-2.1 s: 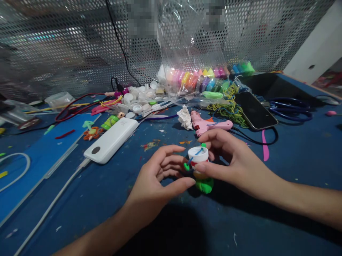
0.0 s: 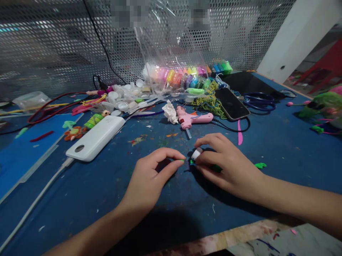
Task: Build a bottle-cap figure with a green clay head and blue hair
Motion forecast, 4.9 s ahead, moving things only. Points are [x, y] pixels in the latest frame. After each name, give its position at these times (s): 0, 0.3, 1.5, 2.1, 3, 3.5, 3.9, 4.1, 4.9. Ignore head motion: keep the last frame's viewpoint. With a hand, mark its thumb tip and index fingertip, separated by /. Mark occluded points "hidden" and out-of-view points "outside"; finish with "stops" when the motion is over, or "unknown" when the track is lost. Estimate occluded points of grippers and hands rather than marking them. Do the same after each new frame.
left hand: [181, 159]/[183, 161] [188, 161]/[179, 156] [190, 166]/[196, 164] [196, 172]/[203, 168] [192, 171]/[197, 172] [191, 174]/[199, 166] [194, 174]/[199, 173] [192, 174]/[205, 167] [192, 174]/[205, 170]
right hand: [200, 164]/[198, 167] [199, 165]/[197, 169] [198, 165]/[198, 168] [198, 167]/[202, 169] [223, 155]/[194, 145] [197, 147]/[192, 148] [202, 136]/[201, 141] [204, 138]/[202, 142] [206, 151]/[208, 155]

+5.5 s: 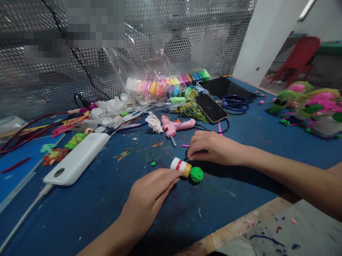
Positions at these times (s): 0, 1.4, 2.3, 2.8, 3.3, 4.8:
bottle-cap figure with green clay head: [187, 170] [185, 175] [183, 174] [183, 177] [184, 178] [180, 175]
small green clay ball: [153, 164] [153, 164] [167, 167] [175, 169] hidden hidden
left hand: [174, 182]/[185, 177] [174, 184]/[178, 182] [156, 166]/[159, 166] [172, 168]/[178, 166] [176, 176]/[174, 171] [175, 175]/[174, 174]
right hand: [190, 159]/[190, 160] [183, 168]/[181, 161] [181, 165]/[183, 168] [176, 172]/[178, 174] [178, 175]/[183, 176] [180, 187]/[178, 170]

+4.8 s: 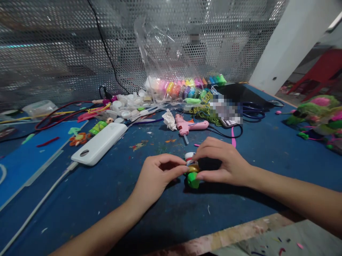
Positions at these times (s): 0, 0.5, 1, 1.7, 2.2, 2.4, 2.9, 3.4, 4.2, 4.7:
bottle-cap figure with green clay head: [192, 170] [192, 169] [191, 168] [191, 165] [192, 166] [192, 166] [190, 153] [167, 144] [155, 141] [156, 140]
left hand: [190, 168]/[188, 167] [184, 165]/[187, 160] [185, 162]/[185, 160] [184, 163]/[186, 159] [185, 165]/[185, 163] [187, 165]/[183, 166] [179, 155]/[183, 152] [155, 147]/[157, 139] [140, 136]/[144, 131] [144, 139]/[147, 138]
right hand: [195, 179]/[193, 164] [196, 175]/[195, 167] [194, 195]/[193, 172] [189, 186]/[193, 180] [190, 196]/[191, 175] [191, 199]/[193, 175] [198, 165]/[192, 158] [159, 136]/[155, 138] [145, 133]/[141, 132] [147, 133]/[142, 132]

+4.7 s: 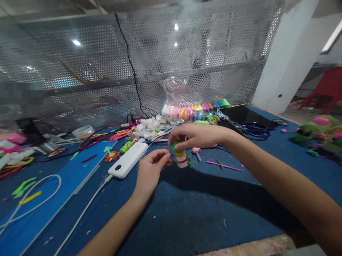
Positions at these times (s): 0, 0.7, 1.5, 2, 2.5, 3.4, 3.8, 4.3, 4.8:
bottle-cap figure with green clay head: [181, 154] [170, 164] [155, 146] [158, 148] [158, 147] [168, 142] [169, 142] [168, 145] [180, 159]
left hand: [171, 154]/[171, 153] [182, 167]/[179, 164] [161, 147]/[159, 140] [164, 149]/[163, 143] [163, 149]/[162, 142] [163, 148]/[163, 144] [162, 151]/[159, 148] [162, 150]/[160, 149] [175, 164]/[175, 163]
right hand: [175, 149]/[170, 148] [166, 158]/[161, 157] [163, 145]/[166, 146] [169, 150]/[169, 153] [172, 147]/[172, 149] [165, 138]/[169, 139] [166, 138]/[169, 137] [165, 142]/[169, 140] [179, 160]/[175, 152]

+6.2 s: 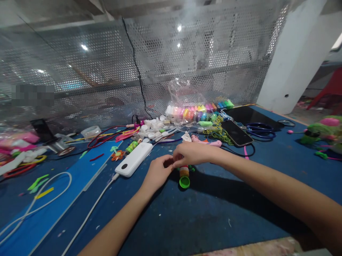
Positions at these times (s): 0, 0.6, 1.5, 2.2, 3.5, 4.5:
bottle-cap figure with green clay head: [184, 174] [184, 173] [184, 171] [187, 172] [190, 118] [182, 103]
left hand: [176, 165]/[179, 164] [176, 171]/[179, 169] [186, 179]/[187, 166] [178, 167]/[180, 164] [181, 113]/[178, 117] [189, 105]/[177, 93]
right hand: [173, 166]/[177, 165] [197, 168]/[192, 166] [194, 163]/[193, 163] [196, 168]/[183, 167] [191, 115]/[182, 100] [191, 103]/[188, 103]

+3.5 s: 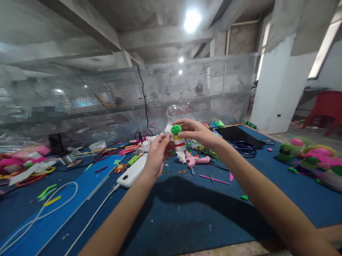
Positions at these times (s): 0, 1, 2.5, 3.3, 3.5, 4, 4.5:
bottle-cap figure with green clay head: [178, 139] [175, 128] [178, 130] [179, 131] [179, 131] [178, 131] [183, 133]
left hand: [172, 135]/[171, 137] [179, 129]/[171, 120] [182, 131]/[177, 121] [182, 132]/[177, 123] [182, 132]/[177, 123] [181, 132]/[177, 123] [186, 137]/[181, 125]
right hand: [178, 136]/[173, 127] [180, 127]/[179, 127] [184, 133]/[183, 136] [186, 133]/[186, 137] [188, 134]/[187, 137] [189, 134]/[188, 138] [181, 132]/[181, 131]

